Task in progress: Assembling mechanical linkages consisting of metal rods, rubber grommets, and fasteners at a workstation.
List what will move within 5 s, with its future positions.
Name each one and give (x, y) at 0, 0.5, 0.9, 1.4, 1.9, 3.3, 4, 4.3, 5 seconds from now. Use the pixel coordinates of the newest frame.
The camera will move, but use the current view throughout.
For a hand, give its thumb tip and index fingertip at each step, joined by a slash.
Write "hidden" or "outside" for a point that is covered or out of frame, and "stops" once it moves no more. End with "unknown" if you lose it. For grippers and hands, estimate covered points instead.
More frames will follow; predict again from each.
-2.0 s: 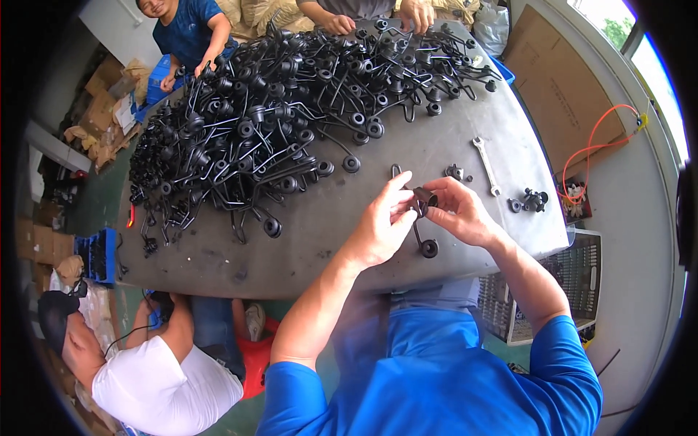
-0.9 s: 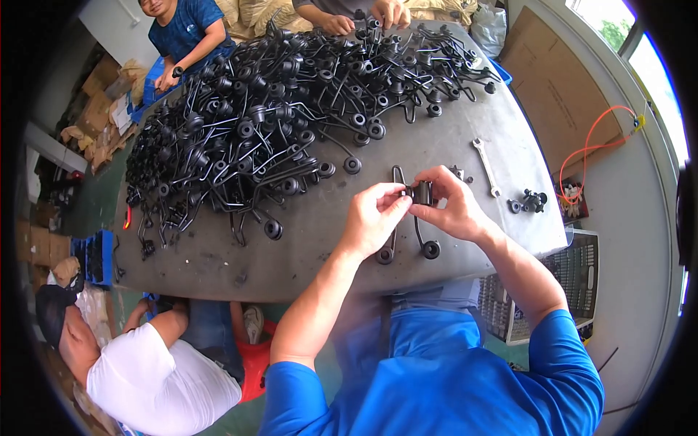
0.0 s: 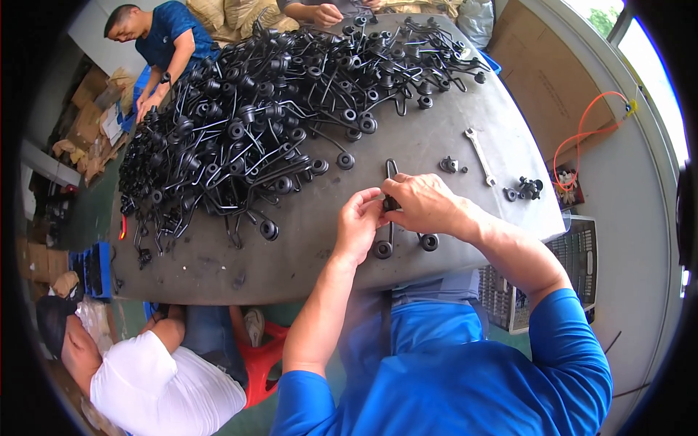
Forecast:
black V-shaped wire linkage with grommets: (399, 207) (412, 201) (424, 199) (422, 196) (425, 191) (427, 196) (425, 201) (422, 202) (430, 202)
small black clamp plate: (448, 165) (448, 165) (444, 161) (440, 156) (412, 199) hidden hidden hidden hidden
black ring washer: hidden hidden hidden hidden (453, 156) (449, 158) (408, 201) (408, 199) hidden
small black nut: (464, 169) (464, 169) (464, 169) (464, 169) (464, 169) (464, 169) (464, 169) (464, 169) (447, 180)
left hand: (380, 201)/(380, 192) (387, 194)/(383, 183) (388, 196)/(382, 185) (387, 194)/(386, 180) (392, 197)/(387, 183) (394, 193)/(389, 185) (380, 176)/(390, 182) (405, 195)/(392, 181) (401, 200)/(401, 186)
right hand: (391, 215)/(394, 195) (448, 174)/(445, 151) (448, 164)/(450, 160) (442, 155)/(442, 151) (416, 198)/(419, 193) (448, 161)/(452, 154) (417, 208)/(413, 191) (411, 206)/(407, 198) (447, 184)/(448, 177)

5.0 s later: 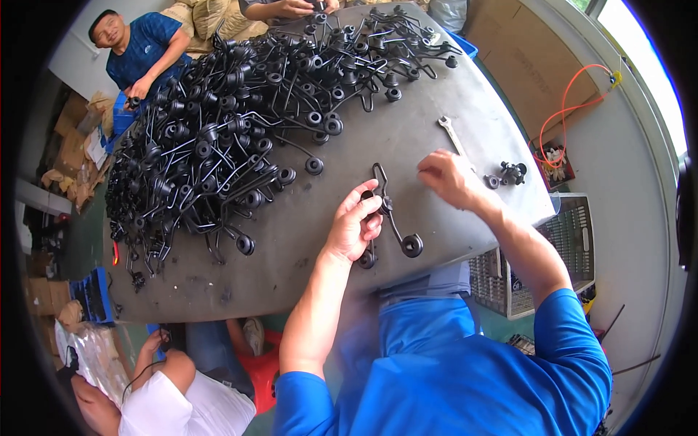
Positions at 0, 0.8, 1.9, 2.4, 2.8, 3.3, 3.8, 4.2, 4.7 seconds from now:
black V-shaped wire linkage with grommets: (387, 210) (388, 211) (389, 208) (388, 206) (379, 194) (364, 190) (349, 186) (349, 184) (425, 210)
black cylindrical clamp with bolt: (374, 202) (375, 208) (375, 209) (374, 206) (371, 197) (355, 193) (339, 188) (341, 187) (404, 243)
small black nut: (422, 174) (390, 205) (397, 209) (398, 207) (394, 193) (377, 183) (360, 175) hidden hidden
silver open-end wrench: (457, 144) (457, 144) (457, 144) (457, 144) (457, 144) (441, 158) (396, 164) (381, 192) (396, 187)
left hand: (375, 200)/(375, 184) (365, 186)/(379, 186) (362, 185)/(370, 177) (358, 184)/(370, 177) (352, 180)/(364, 171) unknown
right hand: (423, 178)/(424, 170) (389, 197)/(403, 200) (398, 201)/(403, 223) (399, 197)/(406, 220) (428, 169)/(436, 159) (452, 174)/(455, 167) (414, 194)/(417, 192) (404, 222)/(408, 214) (406, 224)/(397, 233)

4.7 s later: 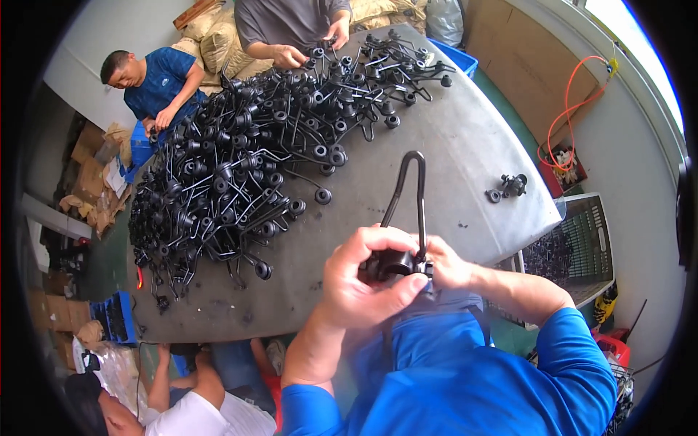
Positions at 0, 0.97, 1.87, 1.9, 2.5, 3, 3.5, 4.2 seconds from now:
silver open-end wrench: (398, 211) (422, 200) stops
left hand: (424, 279)/(402, 247) outside/(578, 403) (533, 396)/(548, 393) (527, 395)/(544, 392) (378, 279)/(374, 269) stops
right hand: (405, 246)/(399, 255) (587, 197)/(583, 200) (587, 199)/(588, 196) (582, 178)/(582, 173) (332, 184)/(321, 166) (342, 130)/(335, 123) (400, 91)/(401, 72) (406, 84)/(412, 81)

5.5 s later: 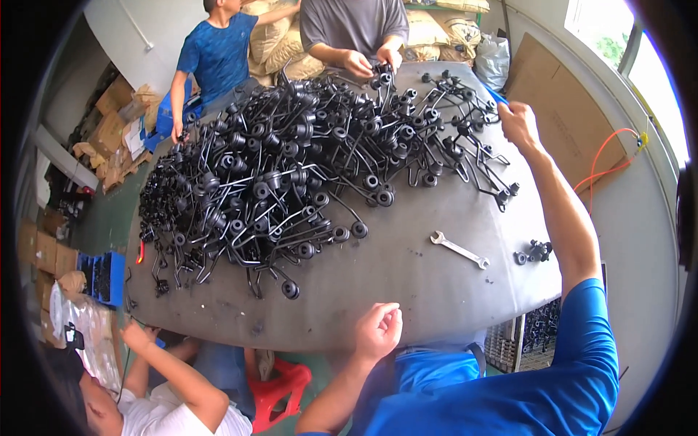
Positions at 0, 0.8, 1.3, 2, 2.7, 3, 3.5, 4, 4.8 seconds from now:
silver open-end wrench: (459, 250) (459, 250) (459, 250) (459, 250) (459, 250) (459, 250) (459, 250) (454, 248) (446, 258)
black V-shaped wire linkage with grommets: (485, 111) (469, 109) (421, 248) (398, 262) stops
left hand: (398, 310)/(398, 306) (401, 309)/(398, 305) (393, 300)/(390, 295) (449, 373)/(449, 357) (449, 362)/(445, 357) (447, 368)/(448, 360) (353, 317)/(350, 308) (255, 302)/(248, 297) (207, 255)/(195, 248)
right hand: (499, 105)/(504, 122) (471, 52)/(481, 67) (422, 207)/(429, 205) (420, 340)/(427, 337) (418, 339)/(424, 335) (420, 332)/(428, 331) (457, 248)/(458, 238) (465, 251)/(465, 249) (455, 264)/(458, 264)

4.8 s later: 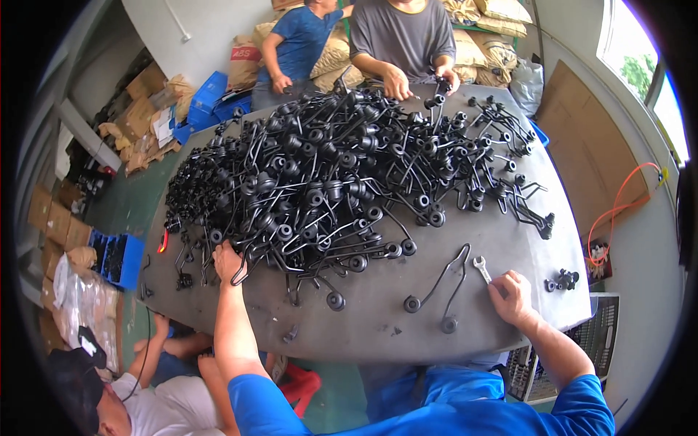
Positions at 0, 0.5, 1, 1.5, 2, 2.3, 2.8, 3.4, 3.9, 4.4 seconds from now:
silver open-end wrench: (490, 280) (490, 278) (508, 287) (537, 301) (537, 301) (537, 301) (529, 260) stops
black cylindrical clamp with bolt: hidden (226, 292) (444, 291) (499, 267) (495, 283) (485, 289) (483, 283) stops
left hand: (239, 250)/(227, 242) (231, 281)/(222, 282) (442, 298)/(446, 263) (496, 277)/(495, 259) (494, 306)/(500, 280) (490, 298)/(491, 275) (488, 287)/(482, 267) (488, 283)/(481, 265) (483, 280)/(477, 263) (487, 279)/(481, 260)
right hand: (493, 287)/(497, 287) (491, 287)/(495, 286) (474, 285)/(465, 266) (516, 260)/(505, 261) (501, 268)/(490, 263) (497, 271)/(485, 267) (534, 244)/(525, 239) (497, 282)/(494, 280) stops

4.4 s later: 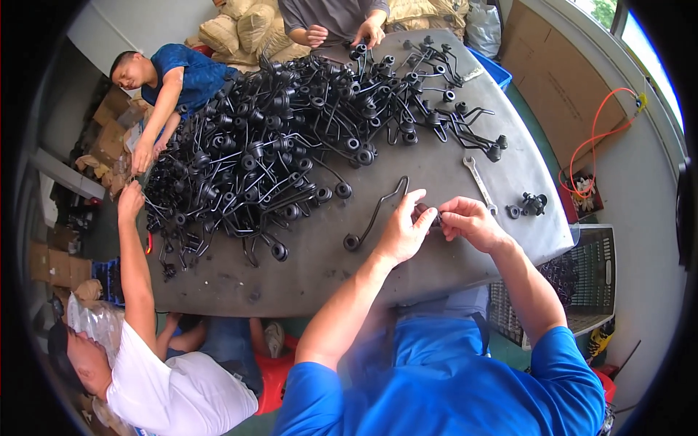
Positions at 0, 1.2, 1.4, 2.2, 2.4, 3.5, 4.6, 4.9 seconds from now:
black V-shaped wire linkage with grommets: (385, 211) (385, 211) (390, 216) (424, 236) (424, 236) (422, 232) (422, 230) (424, 225)
black cylindrical clamp with bolt: (426, 216) (434, 226) (434, 235) (428, 221) (423, 222) (418, 227) (412, 225) (414, 219)
small black nut: (440, 217) (477, 218) (483, 219) stops
left hand: (433, 212)/(425, 193) (439, 228)/(421, 184) (381, 219)/(375, 203) (418, 218)/(417, 205) (413, 219)/(412, 210) (411, 238)/(410, 210) (402, 218)/(405, 204) (412, 219)/(409, 202)
right hand: (444, 215)/(439, 215) (432, 243)/(428, 216) (434, 246)/(432, 221) (417, 233)/(416, 213) (416, 232)/(413, 214) (419, 241)/(419, 209) (432, 224)/(433, 222) (432, 220)/(435, 219)

